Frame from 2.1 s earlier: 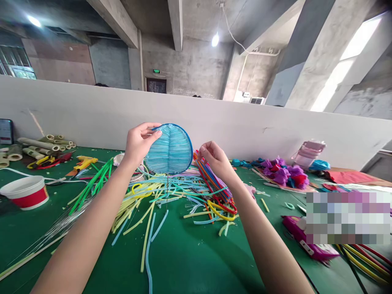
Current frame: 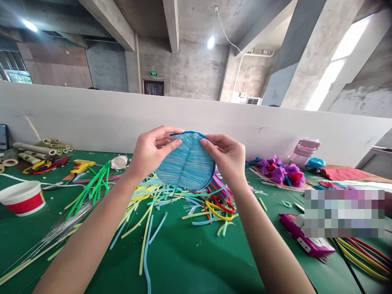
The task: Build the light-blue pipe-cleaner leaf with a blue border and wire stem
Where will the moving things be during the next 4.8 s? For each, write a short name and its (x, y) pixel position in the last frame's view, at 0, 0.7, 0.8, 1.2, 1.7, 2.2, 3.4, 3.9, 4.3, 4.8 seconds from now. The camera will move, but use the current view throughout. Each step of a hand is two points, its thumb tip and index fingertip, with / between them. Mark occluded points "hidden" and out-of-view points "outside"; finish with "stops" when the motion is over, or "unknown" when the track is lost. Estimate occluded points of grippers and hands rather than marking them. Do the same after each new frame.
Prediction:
right hand: (201, 141)/(203, 139) (204, 139)/(203, 141) (204, 139)/(203, 140) (204, 139)/(204, 141) (204, 139)/(204, 142) (205, 139)/(204, 143) (207, 140)/(201, 140) (206, 140)/(201, 143) (204, 141)/(203, 146) (212, 136)/(204, 133)

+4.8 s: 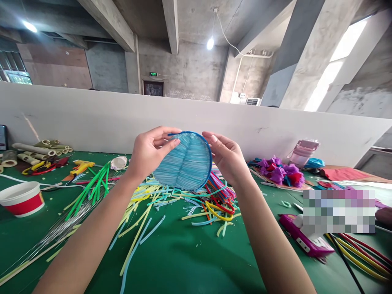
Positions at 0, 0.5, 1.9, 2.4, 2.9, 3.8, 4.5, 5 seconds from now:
light-blue pipe-cleaner leaf with wire stem: (183, 161) (184, 161) (193, 165) (192, 164) (187, 160) (174, 126) (177, 122) (178, 147)
left hand: (182, 141)/(181, 133) (183, 141)/(182, 133) (192, 147)/(191, 136) (191, 146)/(189, 136) (185, 141)/(177, 125) (168, 132)/(165, 133) (171, 132)/(168, 133) (170, 133)/(173, 142)
right hand: (211, 136)/(203, 134) (205, 138)/(203, 148) (207, 137)/(205, 143) (208, 135)/(203, 140) (206, 136)/(201, 142) (186, 153)/(184, 157) (185, 150)/(186, 156) (192, 147)/(193, 144)

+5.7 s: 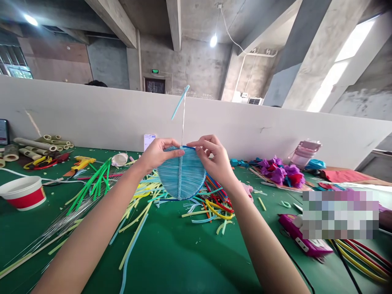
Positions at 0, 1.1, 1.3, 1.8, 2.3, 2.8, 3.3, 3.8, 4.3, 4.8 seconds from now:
light-blue pipe-cleaner leaf with wire stem: (181, 173) (179, 169) (178, 169) (175, 175) (177, 173) (188, 177) (184, 187) (177, 193) (175, 193) (172, 194)
left hand: (187, 154)/(182, 151) (188, 154)/(184, 148) (188, 153)/(183, 148) (185, 160)/(182, 156) (184, 157)/(180, 153) (187, 144)/(187, 149) (186, 167)/(188, 162) (179, 174)/(181, 171) (175, 175)/(174, 173) (172, 177)/(172, 177)
right hand: (198, 147)/(188, 147) (199, 144)/(199, 147) (198, 147)/(204, 144) (200, 150)/(201, 148) (194, 149)/(193, 145) (181, 156)/(184, 147) (181, 173)/(180, 150) (178, 180)/(180, 172) (176, 178)/(177, 176) (178, 182)/(177, 176)

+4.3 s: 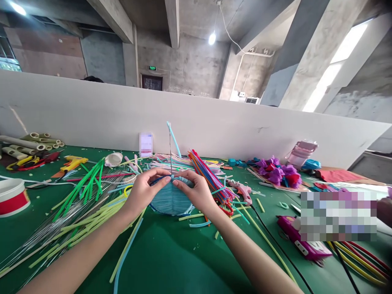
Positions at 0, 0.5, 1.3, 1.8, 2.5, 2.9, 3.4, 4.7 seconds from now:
light-blue pipe-cleaner leaf with wire stem: (171, 197) (169, 198) (166, 195) (155, 186) (158, 191) (162, 198) (161, 196) (171, 200)
pink hot glue gun: (242, 191) (242, 191) (242, 191) (242, 191) (242, 191) (242, 191) hidden (214, 170)
dark blue pipe cleaner: hidden hidden hidden hidden (216, 171) (214, 142) (211, 193) (211, 216)
left hand: (172, 178)/(171, 176) (169, 180)/(169, 179) (162, 177)/(158, 175) (149, 170)/(148, 170) (153, 174)/(151, 174) (159, 177)/(156, 177) (157, 174)/(156, 175) (163, 190)/(161, 187)
right hand: (173, 181)/(174, 178) (174, 185)/(173, 179) (202, 169)/(204, 167) (200, 169)/(203, 166) (203, 158)/(206, 155) (209, 143)/(208, 142) (204, 167)/(204, 163) (206, 177)/(218, 174)

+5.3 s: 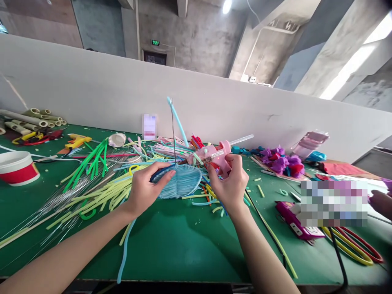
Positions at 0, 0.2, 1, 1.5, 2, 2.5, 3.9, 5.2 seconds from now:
light-blue pipe-cleaner leaf with wire stem: (178, 181) (178, 181) (178, 181) (177, 181) (176, 181) (174, 179) (170, 177) (167, 173)
pink hot glue gun: (215, 156) (216, 156) (217, 155) (219, 155) (223, 153) stops
left hand: (172, 172)/(170, 168) (172, 172)/(170, 168) (172, 171)/(170, 168) (172, 171)/(170, 167) (172, 170)/(169, 167) (170, 167)/(167, 166) (165, 163)/(161, 161) (159, 157)/(155, 155)
right hand: (210, 164)/(221, 160) (210, 164)/(221, 160) (213, 165)/(222, 161) (215, 164)/(224, 160) (217, 163)/(228, 160) (219, 162)/(230, 159) (225, 162)/(231, 158) (224, 163)/(229, 159)

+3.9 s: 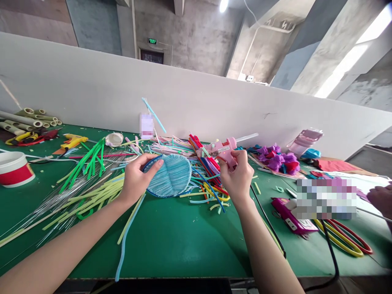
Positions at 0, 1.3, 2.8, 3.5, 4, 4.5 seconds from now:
light-blue pipe-cleaner leaf with wire stem: (168, 176) (165, 171) (162, 166) (166, 171) (164, 169) (161, 165)
left hand: (163, 161)/(159, 160) (156, 156)/(153, 154) (152, 151)/(148, 152) (156, 153)/(152, 152) (154, 152)/(150, 152) (150, 150)/(146, 150)
right hand: (222, 160)/(228, 156) (221, 160)/(226, 157) (213, 160)/(222, 165) stops

